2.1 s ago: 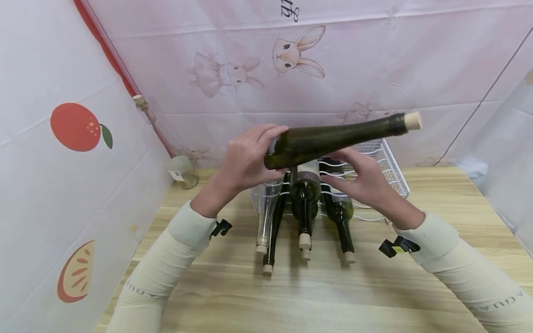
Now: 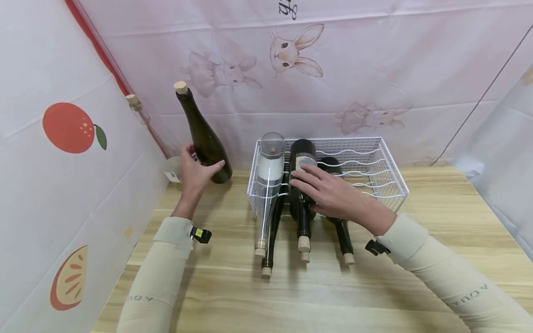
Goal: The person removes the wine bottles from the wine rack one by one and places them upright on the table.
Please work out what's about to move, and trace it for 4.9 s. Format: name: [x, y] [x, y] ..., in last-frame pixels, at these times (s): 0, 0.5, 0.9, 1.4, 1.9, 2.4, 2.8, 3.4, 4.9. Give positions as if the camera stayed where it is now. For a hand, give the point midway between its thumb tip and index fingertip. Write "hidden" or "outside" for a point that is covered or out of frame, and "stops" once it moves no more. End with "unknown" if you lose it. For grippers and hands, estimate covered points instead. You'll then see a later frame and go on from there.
tall tapered dark green bottle: [206, 141] [222, 143] [226, 146] stops
green shouldered wine bottle with label: [302, 187] [302, 187] [302, 187] [302, 187] [303, 187] [303, 187] [304, 187] [306, 185] [317, 176]
left hand: [207, 152] [221, 154] [225, 156] [225, 161] [225, 162] [221, 160] [216, 158] [216, 156] [229, 154]
right hand: [298, 195] [299, 193] [299, 194] [299, 193] [299, 194] [298, 196] [297, 195] [300, 192] [316, 171]

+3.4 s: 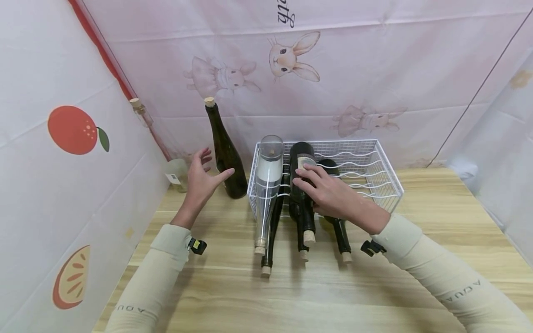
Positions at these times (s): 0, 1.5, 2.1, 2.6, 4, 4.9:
green shouldered wine bottle with label: [304, 186] [314, 176] [316, 177] [315, 174] [311, 174] [308, 176]
left hand: [217, 158] [230, 155] [245, 159] [257, 165] [280, 174] [289, 172]
right hand: [299, 192] [313, 172] [314, 175] [312, 177] [308, 175] [305, 175]

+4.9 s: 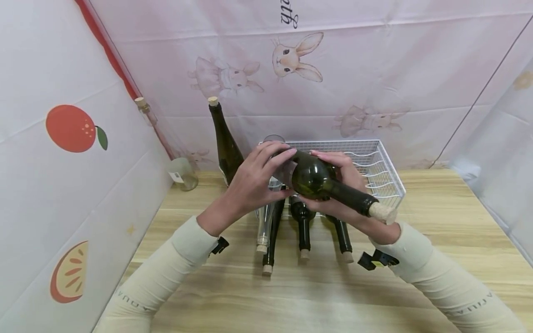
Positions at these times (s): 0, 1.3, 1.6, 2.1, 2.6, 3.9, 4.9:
green shouldered wine bottle with label: [310, 176] [300, 177] [299, 177] [288, 168] [277, 167] [226, 158] [192, 163]
left hand: [291, 172] [283, 171] [282, 171] [272, 166] [262, 166] [220, 164] [192, 169]
right hand: [307, 175] [294, 176] [294, 174] [293, 169] [291, 174] [272, 187] [262, 193]

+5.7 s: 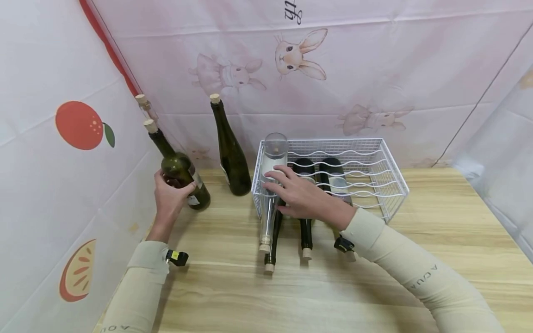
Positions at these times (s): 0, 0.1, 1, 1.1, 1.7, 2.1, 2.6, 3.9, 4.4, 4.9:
clear glass bottle with white label: [272, 186] [272, 186] [271, 189] [271, 189] [272, 191] [274, 192] [274, 192] [296, 185] [302, 179] [316, 173]
left hand: [178, 174] [177, 175] [175, 175] [176, 175] [178, 175] [177, 175] [174, 176] [172, 170] [185, 169] [201, 166]
right hand: [265, 196] [265, 196] [266, 192] [265, 191] [262, 186] [264, 187] [268, 188] [282, 176] [289, 172] [295, 166]

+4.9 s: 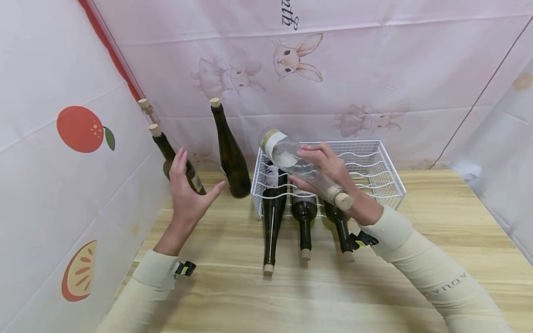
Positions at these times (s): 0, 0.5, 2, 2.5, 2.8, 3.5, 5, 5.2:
clear glass bottle with white label: [298, 164] [302, 163] [302, 169] [302, 174] [300, 178] [300, 180] [264, 172] [257, 171]
left hand: [201, 168] [226, 169] [265, 173] [270, 174] [273, 178] [275, 182] [253, 181] [248, 181]
right hand: [292, 167] [294, 165] [288, 170] [284, 174] [283, 179] [284, 182] [314, 184] [322, 184]

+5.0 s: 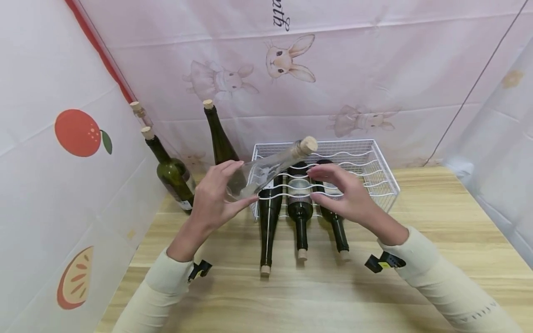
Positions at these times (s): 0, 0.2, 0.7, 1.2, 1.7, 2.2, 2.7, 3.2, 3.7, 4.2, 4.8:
clear glass bottle with white label: [258, 173] [251, 172] [233, 167] [219, 169] [210, 172] [213, 176] stops
left hand: [247, 182] [242, 182] [230, 180] [220, 180] [213, 180] [215, 182] [218, 184] [217, 183] [216, 182] [203, 172] [220, 179]
right hand: [308, 184] [316, 184] [340, 178] [365, 172] [384, 167] [387, 170] stops

